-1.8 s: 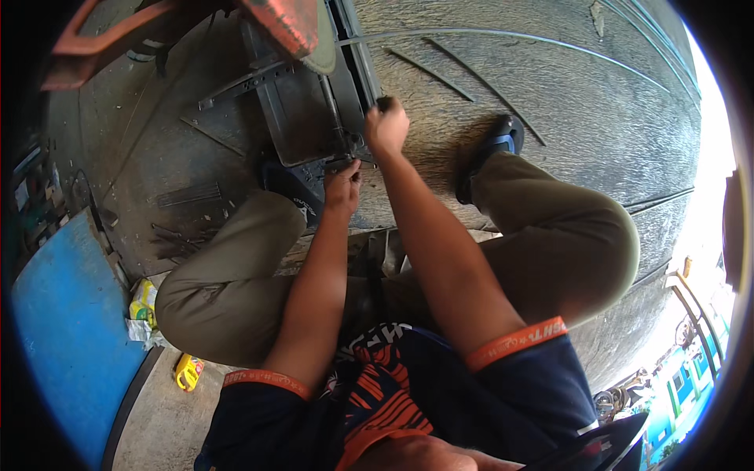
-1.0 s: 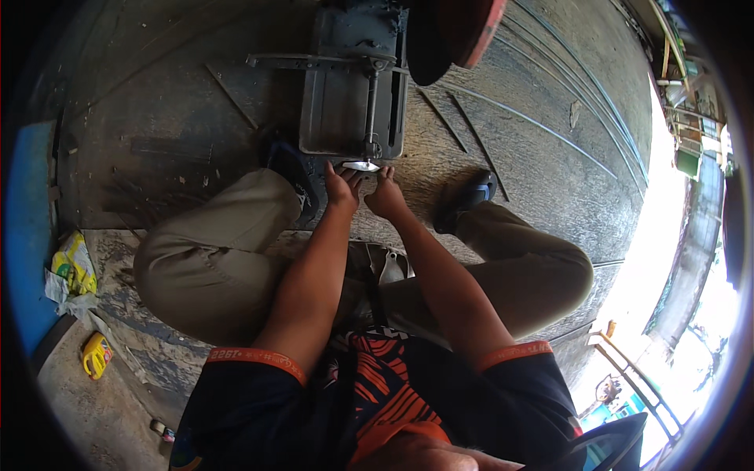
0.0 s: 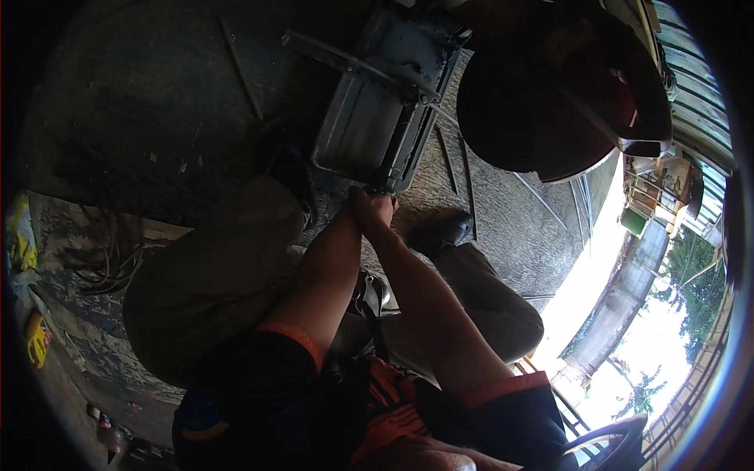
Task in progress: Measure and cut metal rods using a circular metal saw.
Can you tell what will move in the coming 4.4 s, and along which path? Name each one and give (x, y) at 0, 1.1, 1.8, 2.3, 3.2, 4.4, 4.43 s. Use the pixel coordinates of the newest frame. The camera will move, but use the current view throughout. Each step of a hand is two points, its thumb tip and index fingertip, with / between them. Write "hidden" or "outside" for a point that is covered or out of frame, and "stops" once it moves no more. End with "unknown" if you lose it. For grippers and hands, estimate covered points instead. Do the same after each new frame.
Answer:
red circular chop saw: (536, 88) (536, 88) (536, 88) (536, 88) (536, 88) (553, 100) (551, 101)
metal vise screw handle: (377, 192) (370, 196) (364, 189) (367, 192) (371, 195) (453, 222) (453, 222)
long thin metal rod: (530, 190) (530, 190) (530, 190) (530, 190) (530, 190) (515, 169) (515, 170)
left hand: (359, 166)/(366, 170) (372, 190)/(385, 198) (364, 182)/(374, 189) (365, 180)/(376, 188) (359, 176)/(372, 182) (687, 97)/(655, 71) (683, 97)/(653, 72)
right hand: (352, 193)/(368, 189) (382, 217)/(380, 209) (381, 233)/(377, 225) (361, 225)/(371, 208) (365, 233)/(368, 222) (451, 115)/(446, 112) (449, 114)/(444, 111)

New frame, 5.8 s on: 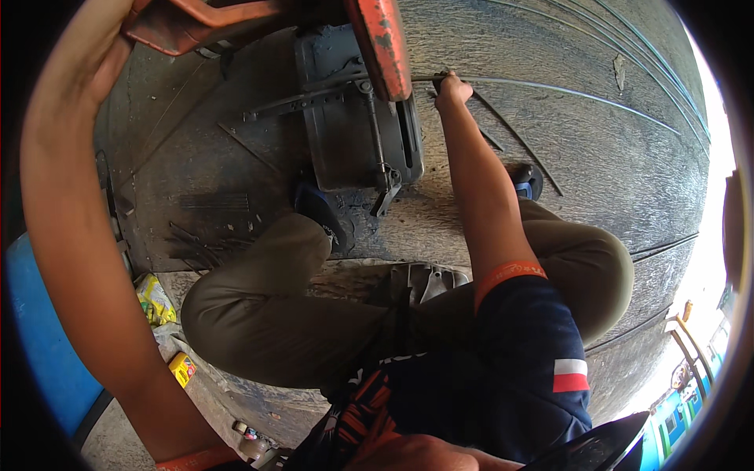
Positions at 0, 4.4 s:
red circular chop saw: (336, 29) (352, 75)
long thin metal rod: (554, 88) (595, 139)
right hand: (449, 70)/(457, 79) (382, 137)/(374, 131)

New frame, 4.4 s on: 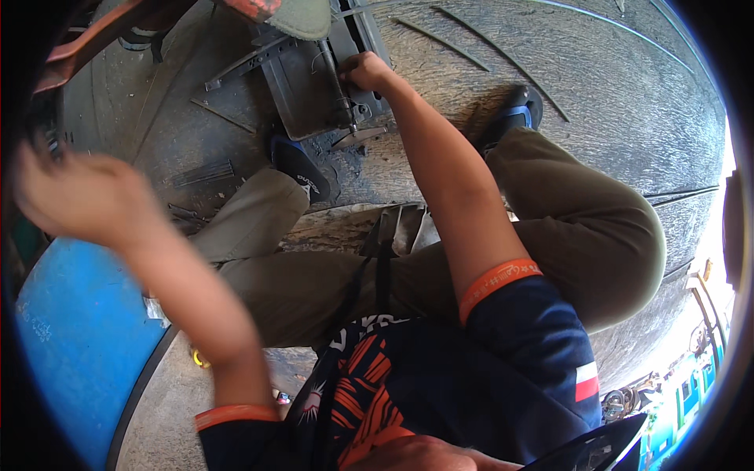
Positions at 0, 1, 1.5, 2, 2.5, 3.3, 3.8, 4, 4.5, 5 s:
right hand: (341, 75)/(333, 70) (339, 83)/(332, 78) (339, 84)/(331, 78) (340, 83)/(333, 79) (360, 84)/(358, 79) (348, 142)/(364, 133) (365, 129)/(379, 117) (363, 137)/(372, 115) (365, 122)/(380, 121) (356, 147)/(361, 138)

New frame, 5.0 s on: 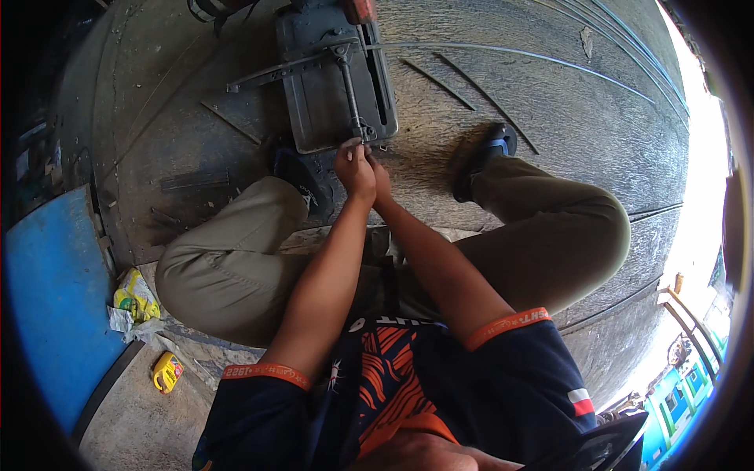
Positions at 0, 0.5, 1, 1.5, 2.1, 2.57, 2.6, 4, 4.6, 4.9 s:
left hand: (354, 147)/(356, 142) (341, 156)/(355, 148) (349, 158)/(346, 156) (354, 154)/(351, 154) (352, 157)/(341, 154) (351, 158)/(348, 157) (351, 158)/(348, 156) (349, 162)/(358, 161) (364, 159)/(374, 158) (368, 151)/(379, 150)
right hand: (356, 169)/(361, 163) (367, 143)/(373, 150) (370, 146)/(369, 152) (367, 150)/(356, 157) (364, 153)/(356, 158) (365, 153)/(362, 155) (364, 153)/(361, 155) (329, 160)/(349, 165) (346, 158)/(364, 156) (350, 153)/(364, 158)

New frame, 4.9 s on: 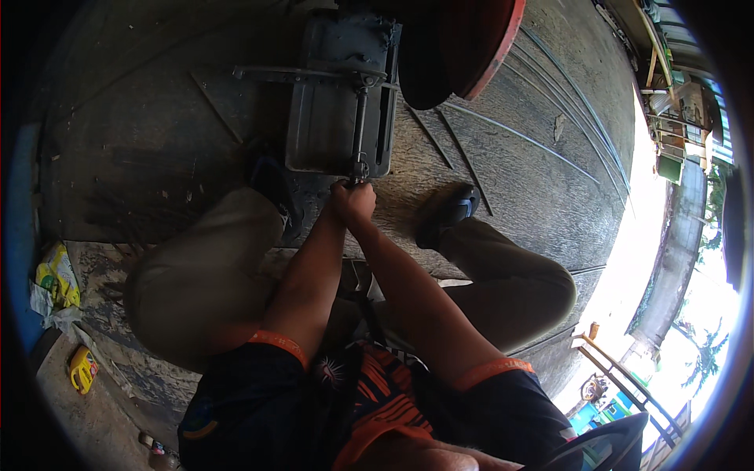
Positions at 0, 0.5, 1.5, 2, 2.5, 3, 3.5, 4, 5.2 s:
red circular chop saw: (436, 47) (436, 47) (448, 12) (414, 2) (412, 8) (407, 24) (402, 40) (399, 46) (395, 56)
long thin metal rod: (521, 135) (521, 135) (510, 128) (533, 145) stops
left hand: (347, 181)/(357, 182) (317, 164)/(321, 159) outside outside outside outside (453, 33)/(432, 28) (433, 65)/(419, 71) (417, 92)/(406, 105)
right hand: (342, 183)/(352, 190) (428, 148)/(423, 151) (417, 93)/(418, 99) (520, 29)/(510, 18) outside outside (462, 24)/outside (448, 58)/(490, 26) (441, 79)/(485, 48)

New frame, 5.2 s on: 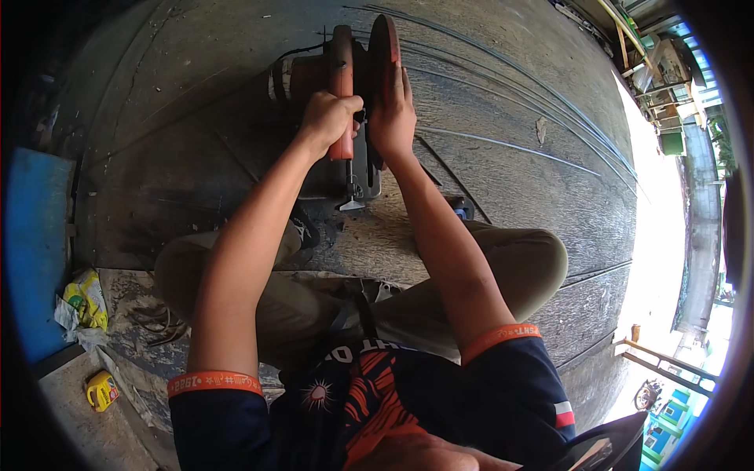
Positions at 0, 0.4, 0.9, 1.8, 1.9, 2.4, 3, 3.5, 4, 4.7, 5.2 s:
left hand: (360, 104)/(356, 115) (360, 109)/(355, 118) (360, 110)/(356, 119) (361, 111)/(356, 118) (361, 111)/(355, 118) (355, 113)/(352, 117) (339, 111)/(337, 109) (331, 110)/(331, 104) (333, 109)/(333, 102) (332, 110)/(331, 107) (329, 110)/(329, 108)
right hand: (382, 94)/(402, 62) (380, 100)/(401, 67) (380, 100)/(401, 68) (379, 100)/(401, 68) (379, 100)/(401, 68) (379, 101)/(400, 71) (374, 108)/(389, 75) (362, 110)/(384, 75) (362, 108)/(384, 75) (369, 89)/(385, 59) (369, 89)/(385, 59)

